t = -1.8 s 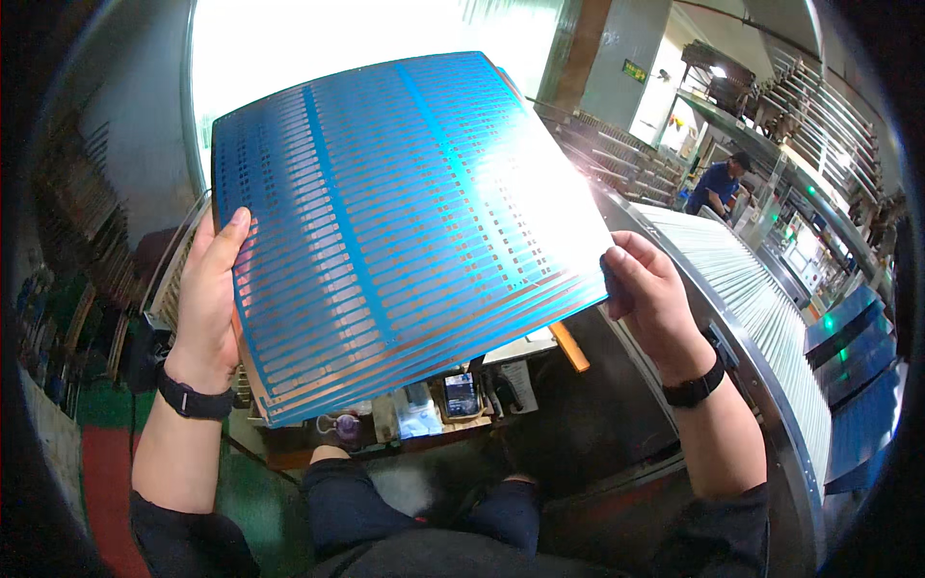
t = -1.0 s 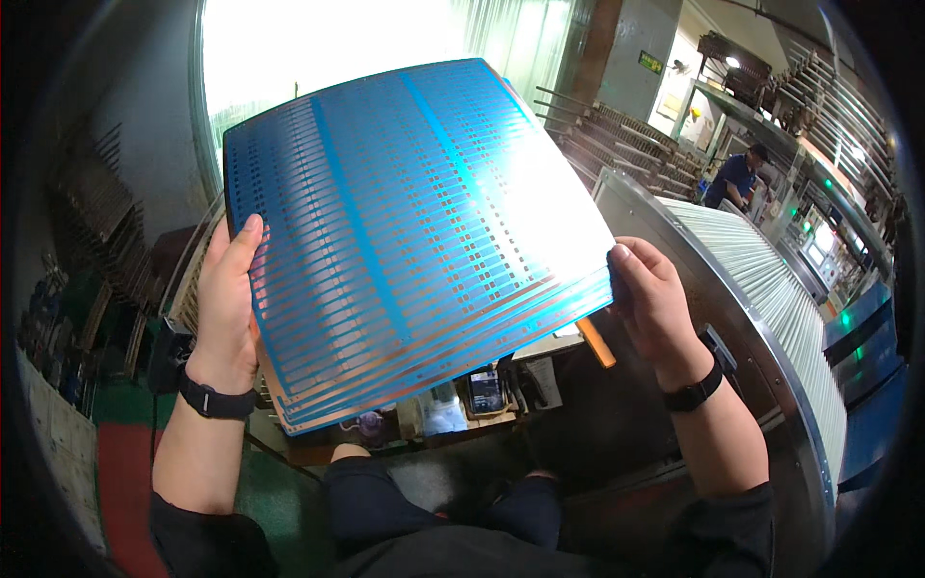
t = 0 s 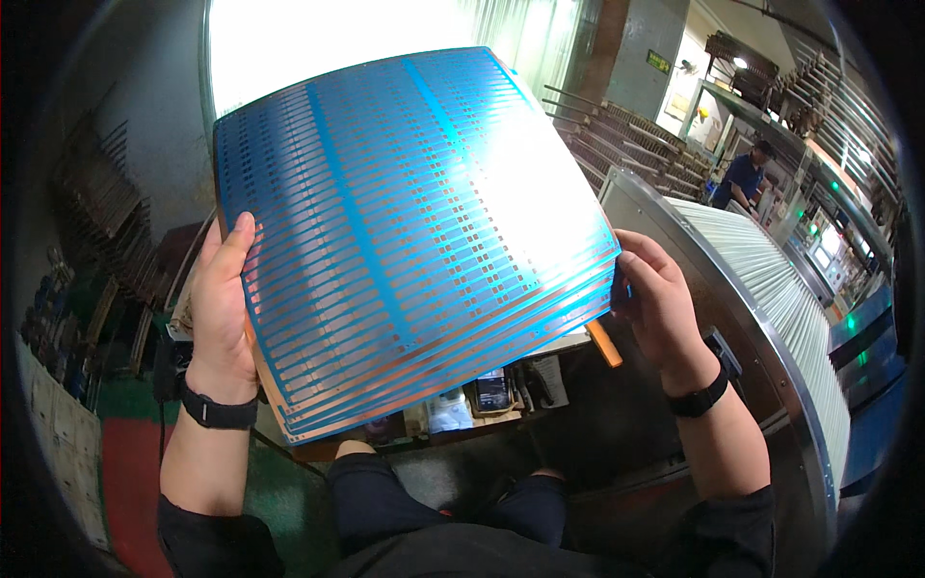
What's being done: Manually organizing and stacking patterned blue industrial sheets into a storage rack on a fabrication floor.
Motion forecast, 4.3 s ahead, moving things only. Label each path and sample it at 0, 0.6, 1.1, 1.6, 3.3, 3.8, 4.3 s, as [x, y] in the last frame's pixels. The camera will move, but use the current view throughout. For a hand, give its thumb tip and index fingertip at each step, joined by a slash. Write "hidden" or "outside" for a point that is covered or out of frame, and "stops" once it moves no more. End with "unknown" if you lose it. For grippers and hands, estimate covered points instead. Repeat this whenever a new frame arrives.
stack of blue patterned sheets: [408, 228] [406, 235] [417, 237] [455, 235] [553, 265] [547, 318] [441, 71]
left hand: [246, 214]/[272, 193] [255, 214]/[279, 195] [262, 217]/[283, 198] [253, 227]/[267, 209] [328, 284]/[333, 230] [373, 349]/[363, 308] [297, 148]/[281, 128]
right hand: [624, 256]/[604, 241] [616, 251]/[601, 248] [618, 247]/[604, 242] [653, 260]/[607, 239] [646, 284]/[623, 278] [686, 301]/[650, 285] [697, 156]/[645, 155]

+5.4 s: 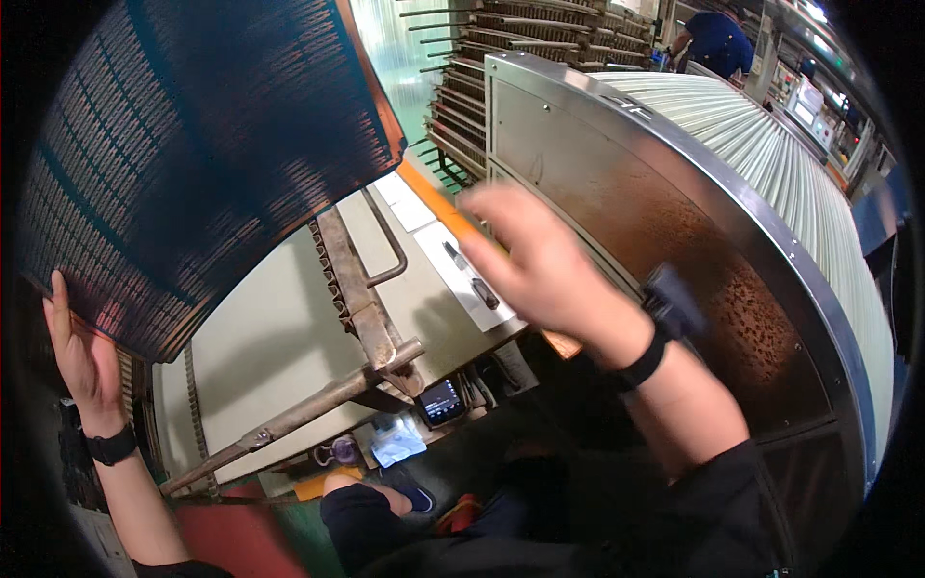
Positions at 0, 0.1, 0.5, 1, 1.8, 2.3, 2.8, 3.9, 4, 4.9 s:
stack of blue patterned sheets: [202, 152] [195, 163] [218, 150] [217, 144] [226, 153] [229, 162] hidden [233, 166] [237, 167] [240, 169]
left hand: [58, 296]/[59, 261] [55, 307]/[57, 274] [61, 301]/[67, 267] [61, 306]/[68, 271] [65, 306]/[71, 270] [73, 306]/[80, 274] unknown
right hand: [468, 248]/[472, 208] [430, 119]/[437, 75] [346, 3]/[362, 46] outside/[363, 47] [562, 129]/[547, 108] [577, 140]/[553, 119] [557, 133]/[532, 101] [556, 123]/[534, 97] [555, 123]/[534, 97] [563, 125]/[537, 104]

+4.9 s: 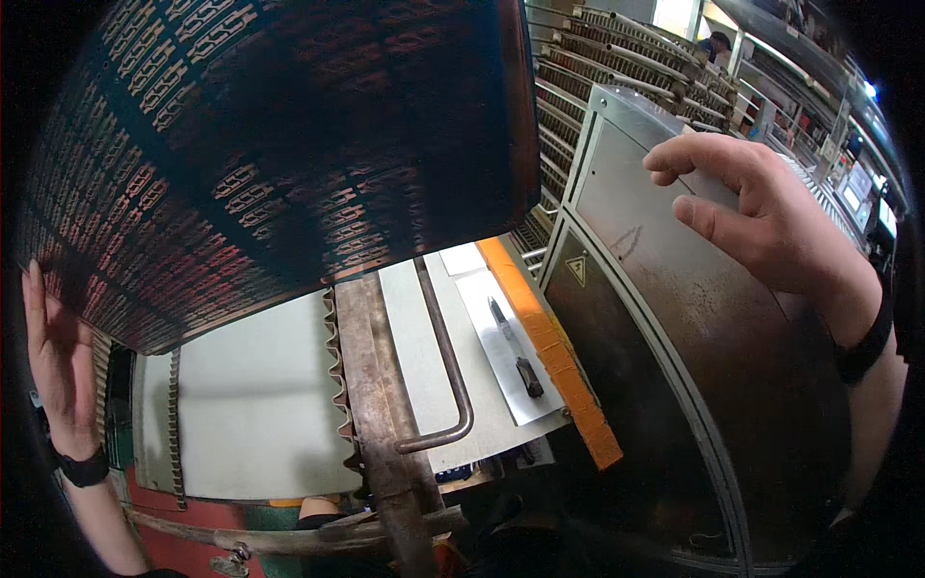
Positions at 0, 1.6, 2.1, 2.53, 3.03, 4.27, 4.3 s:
stack of blue patterned sheets: [267, 152] [275, 155] [285, 174] [279, 166] [287, 177] [306, 191] [305, 191]
left hand: [39, 303]/[42, 265] [46, 304]/[55, 265] [44, 326]/[47, 291] [35, 309]/[37, 270] [42, 313]/[44, 271] [49, 322]/[49, 275] [49, 322]/[48, 275]
right hand: [690, 206]/[662, 168] [590, 171]/[540, 71] [427, 194]/[435, 136] [430, 222]/[444, 167] [421, 227]/[446, 170] [490, 464]/[552, 416] [485, 471]/[549, 418]

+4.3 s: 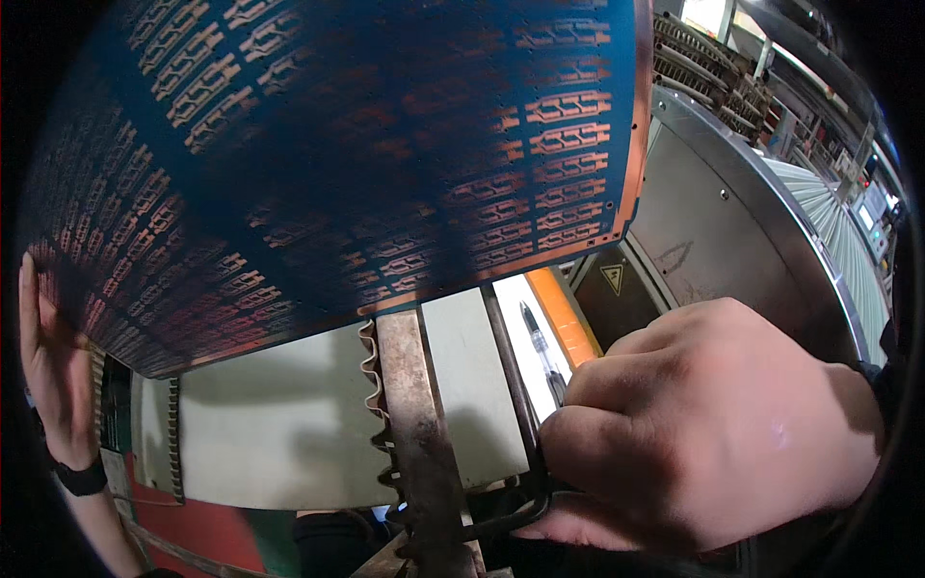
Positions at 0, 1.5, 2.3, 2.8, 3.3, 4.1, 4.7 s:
stack of blue patterned sheets: [318, 173] [238, 106] hidden hidden [127, 29] [150, 85] [151, 101]
left hand: [39, 315]/[39, 263] [61, 271]/[75, 248] [52, 206]/[66, 186] [46, 182]/[58, 170] unknown
right hand: [538, 511]/[613, 454] [695, 184]/[659, 113] unknown

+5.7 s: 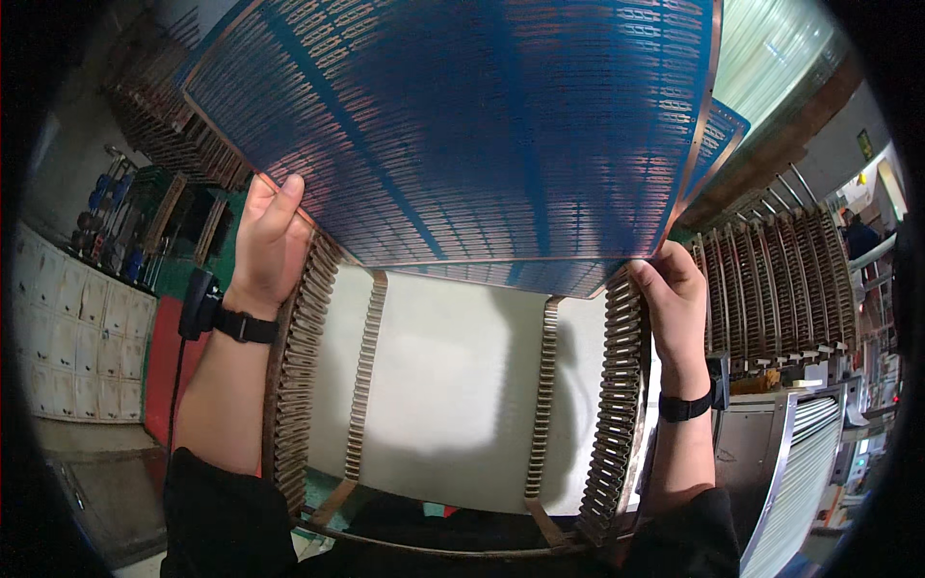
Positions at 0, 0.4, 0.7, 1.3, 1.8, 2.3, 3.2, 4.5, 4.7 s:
stack of blue patterned sheets: [462, 123] [473, 126] [478, 122] [485, 113] [476, 109] [478, 103] [469, 112] [482, 128] [458, 133]
left hand: [297, 169]/[316, 135] [280, 176]/[301, 145] [279, 170]/[301, 140] [288, 169]/[299, 135] [289, 171]/[305, 135] [281, 161]/[292, 126] [262, 157]/[279, 139] [258, 162]/[268, 129] [237, 163]/[255, 127]
right hand: [637, 263]/[636, 250] [628, 264]/[629, 254] [632, 254]/[633, 239] [627, 262]/[629, 250] [629, 261]/[629, 252] [682, 292]/[707, 259] [648, 271]/[659, 252] [663, 290]/[687, 272] [659, 301]/[675, 292]

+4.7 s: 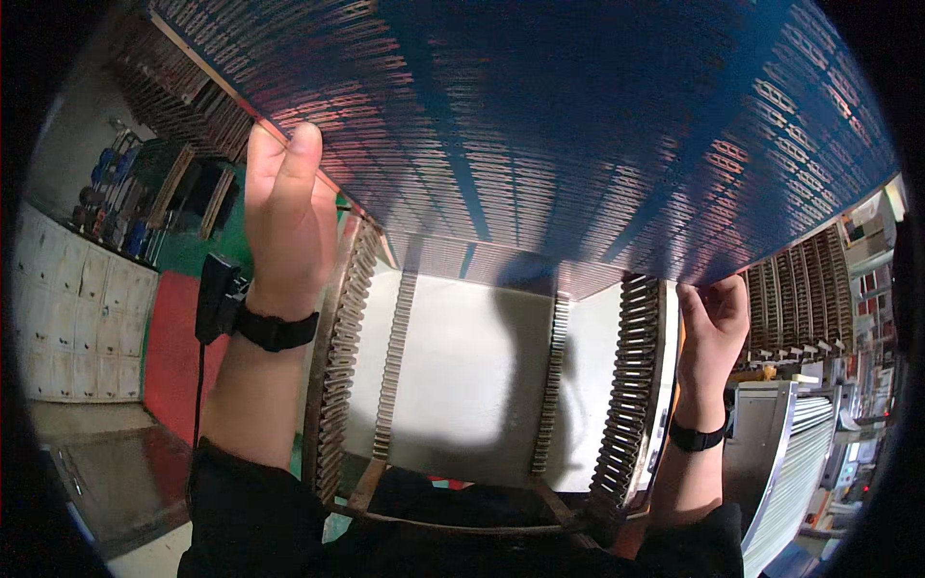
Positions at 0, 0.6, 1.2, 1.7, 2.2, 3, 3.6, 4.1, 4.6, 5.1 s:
stack of blue patterned sheets: [535, 116] [548, 126] [552, 132] [540, 124] [528, 123] [543, 129] [568, 101] [582, 109] [575, 118] [660, 74]
left hand: [305, 119]/[319, 86] [313, 120]/[333, 97] [298, 125]/[317, 106] [301, 126]/[312, 92] [291, 125]/[305, 86] [297, 131]/[312, 99] [325, 124]/[335, 82] [325, 119]/[332, 76] [334, 123]/[345, 95] [162, 51]/outside
right hand: [686, 286]/[701, 278] [670, 275]/[679, 260] [666, 271]/[675, 258] [680, 290]/[698, 277] [668, 281]/[672, 268] [659, 281]/[667, 273] [665, 285]/[670, 279] [655, 279]/[659, 275] [647, 283]/[653, 275] [705, 328]/[709, 329]

